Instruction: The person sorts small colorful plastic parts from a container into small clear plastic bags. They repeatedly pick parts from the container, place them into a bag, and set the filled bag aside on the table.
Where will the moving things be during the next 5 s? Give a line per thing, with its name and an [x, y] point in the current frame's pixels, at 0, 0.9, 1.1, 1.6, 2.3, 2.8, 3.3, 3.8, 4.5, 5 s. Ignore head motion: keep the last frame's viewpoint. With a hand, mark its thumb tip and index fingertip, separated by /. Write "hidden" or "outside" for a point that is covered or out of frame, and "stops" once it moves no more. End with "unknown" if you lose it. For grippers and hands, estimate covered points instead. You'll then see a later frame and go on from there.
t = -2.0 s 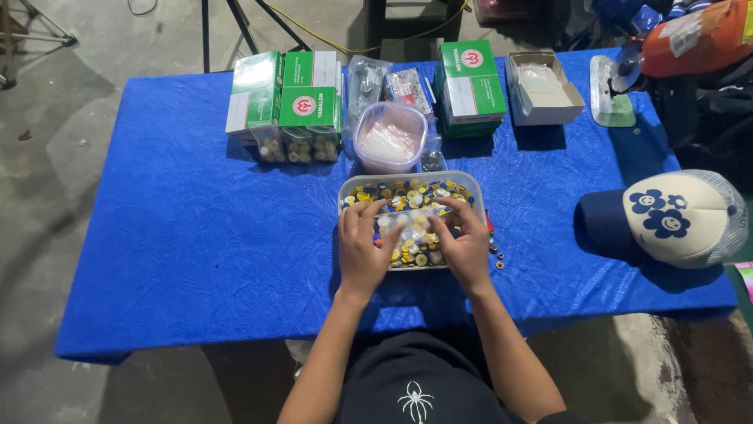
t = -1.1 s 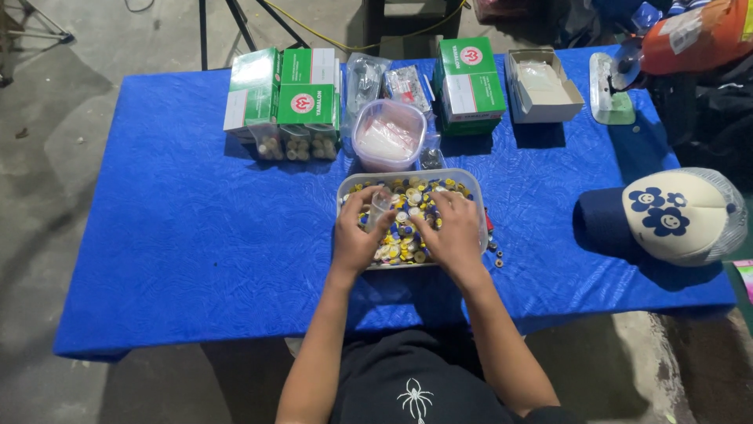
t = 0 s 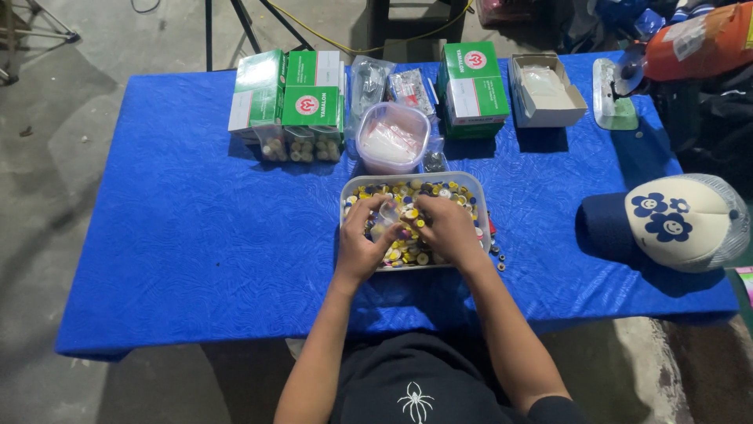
small clear plastic bag: [387, 217] [387, 217] [387, 217] [375, 212] [358, 210] [360, 211] [362, 209] [366, 211] [382, 225] [390, 225]
left hand: [405, 223]/[389, 196] [407, 220]/[388, 193] [407, 221]/[388, 194] [390, 216]/[371, 192] [370, 212]/[354, 193] [374, 213]/[357, 194] [376, 214]/[359, 193] [380, 214]/[362, 193] [410, 229]/[385, 205] [416, 233]/[393, 201]
right hand: [410, 222]/[418, 212] [415, 216]/[421, 206] [406, 224]/[420, 193] [413, 218]/[396, 196] [396, 207]/[379, 187] [402, 236]/[404, 187] [407, 211]/[401, 185] [412, 208]/[409, 192] [437, 215]/[428, 206] [417, 215]/[417, 210]

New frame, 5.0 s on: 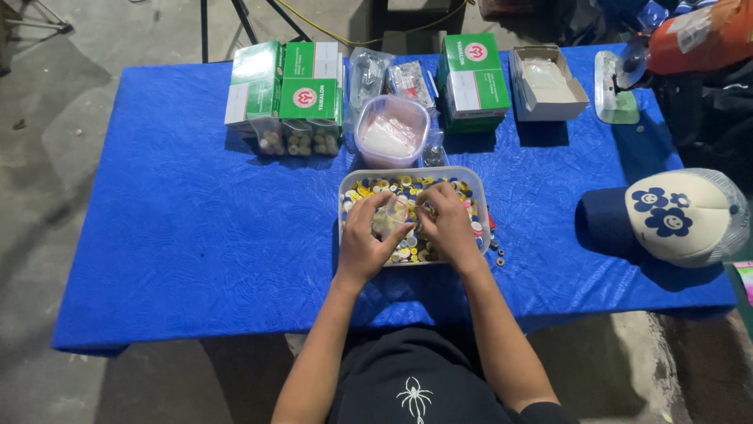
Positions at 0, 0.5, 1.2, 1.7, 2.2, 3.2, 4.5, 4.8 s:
small clear plastic bag: [389, 218] [393, 219] [401, 222] [422, 208] [417, 209] [403, 215] [397, 216] [406, 224]
left hand: [416, 226]/[393, 194] [417, 233]/[395, 199] [416, 230]/[400, 202] [420, 230]/[411, 198] [422, 234]/[414, 229] [411, 218]/[405, 198] [410, 230]/[404, 193] [425, 241]/[413, 206]
right hand: [417, 208]/[417, 203] [426, 207]/[424, 199] [417, 220]/[413, 197] [423, 231]/[422, 223] [423, 230]/[422, 223] [426, 219]/[429, 217] [427, 202]/[420, 195] [433, 199]/[425, 191]

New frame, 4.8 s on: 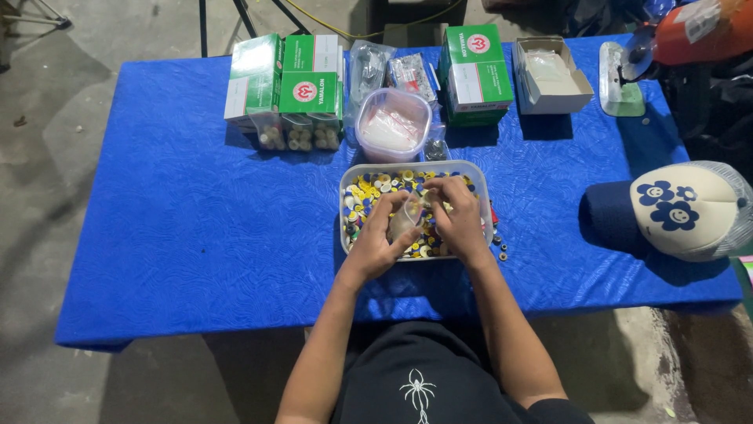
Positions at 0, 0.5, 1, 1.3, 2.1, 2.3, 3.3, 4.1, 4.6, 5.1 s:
small clear plastic bag: [405, 218] [396, 210] [401, 219] [397, 217] [399, 217] [398, 218] [420, 178] [425, 187] [417, 188] [403, 186]
left hand: [424, 235]/[412, 199] [401, 221]/[403, 193] [426, 235]/[404, 199] [418, 220]/[401, 207] [427, 229]/[399, 199] [428, 231]/[399, 199] [416, 190]/[409, 191] [419, 199]/[405, 202] [419, 202]/[406, 204] [408, 190]/[401, 186]
right hand: [432, 193]/[424, 184] [430, 195]/[426, 187] [430, 198]/[426, 188] [431, 198]/[426, 188] [407, 204]/[409, 196] [400, 205]/[405, 196] [419, 205]/[419, 196] [423, 201]/[427, 201] [420, 207]/[421, 198] [420, 210]/[420, 187]

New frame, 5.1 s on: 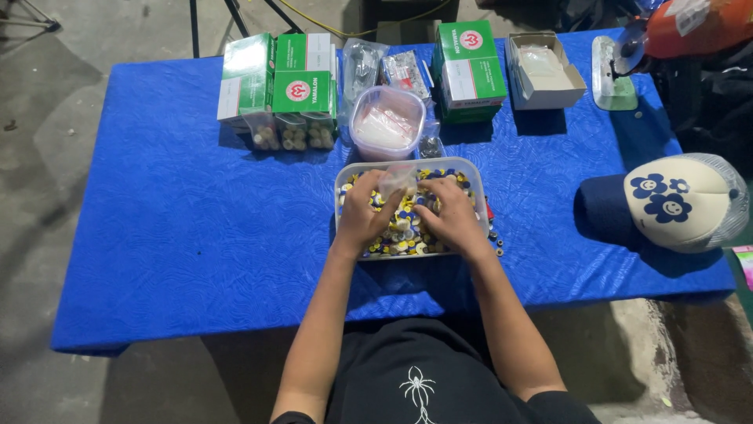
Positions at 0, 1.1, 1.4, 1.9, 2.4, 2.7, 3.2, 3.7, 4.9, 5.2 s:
small clear plastic bag: [398, 184] [393, 213] [392, 212] [398, 216] [398, 216] [398, 217] [404, 217] [402, 215] [398, 224] [398, 222]
left hand: [403, 187]/[395, 183] [410, 230]/[399, 194] [406, 231]/[397, 193] [419, 240]/[400, 193] [415, 237]/[395, 202] [417, 236]/[395, 201] [427, 231]/[403, 198] [426, 230]/[402, 195] [424, 235]/[403, 205] [420, 229]/[400, 204]
right hand: [415, 207]/[415, 184] [412, 206]/[412, 194] [412, 209]/[405, 199] [415, 202]/[411, 193] [425, 187]/[419, 181] [419, 205]/[419, 200] [431, 195]/[426, 184] [429, 201]/[425, 193] [411, 218]/[411, 212] [405, 214]/[408, 199]

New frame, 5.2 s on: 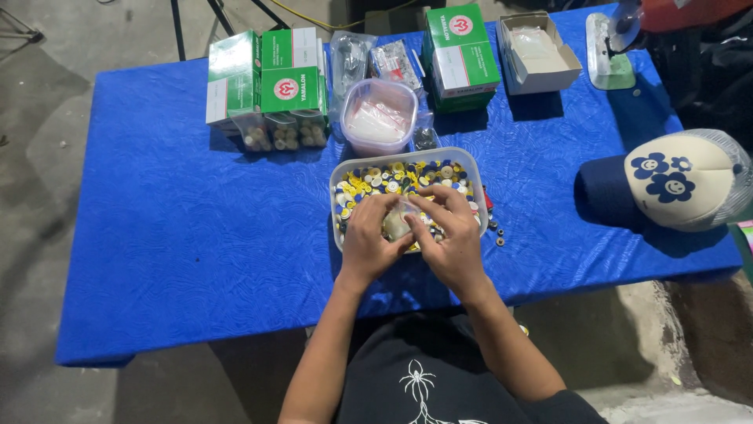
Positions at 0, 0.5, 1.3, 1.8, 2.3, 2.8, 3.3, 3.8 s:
small clear plastic bag: [400, 220] [379, 222] [399, 201] [393, 197] [398, 191] [349, 161] [355, 164] [362, 170]
left hand: [423, 226]/[401, 202] [401, 213]/[380, 218] [408, 209]/[402, 205] [406, 213]/[393, 210] [415, 216]/[400, 211] [367, 174]/[364, 182] [368, 182]/[360, 173] [377, 179]/[366, 177]
right hand: [406, 212]/[409, 197] [387, 235]/[387, 219] [406, 221]/[405, 208] [403, 221]/[401, 202] [409, 214]/[412, 186] [415, 191]/[414, 182] [415, 190]/[414, 185] [396, 208]/[392, 204]

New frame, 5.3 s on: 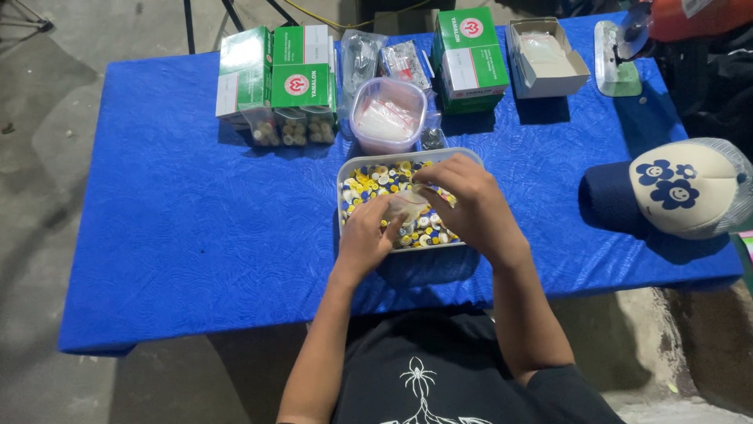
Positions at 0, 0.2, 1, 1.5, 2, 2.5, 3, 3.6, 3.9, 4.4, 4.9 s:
small clear plastic bag: [406, 206] [399, 204] [377, 192] [380, 191] [381, 192] [387, 199] [396, 206] stops
left hand: [407, 218]/[401, 202] [406, 215]/[400, 207] [399, 203]/[387, 198] [400, 204]/[388, 197] [400, 206]/[388, 198] [406, 207]/[391, 203] [411, 216]/[392, 211] [410, 222]/[399, 211] [412, 225]/[401, 211] [411, 225]/[398, 210] [411, 222]/[397, 202]
right hand: [421, 190]/[410, 177] [430, 181]/[423, 167] [462, 199]/[450, 189] [431, 212]/[424, 212] [440, 194]/[433, 182] [454, 198]/[443, 181] [442, 202]/[437, 197] [424, 193]/[413, 185] [411, 200]/[402, 194] [413, 197]/[404, 187] [414, 223]/[413, 219]

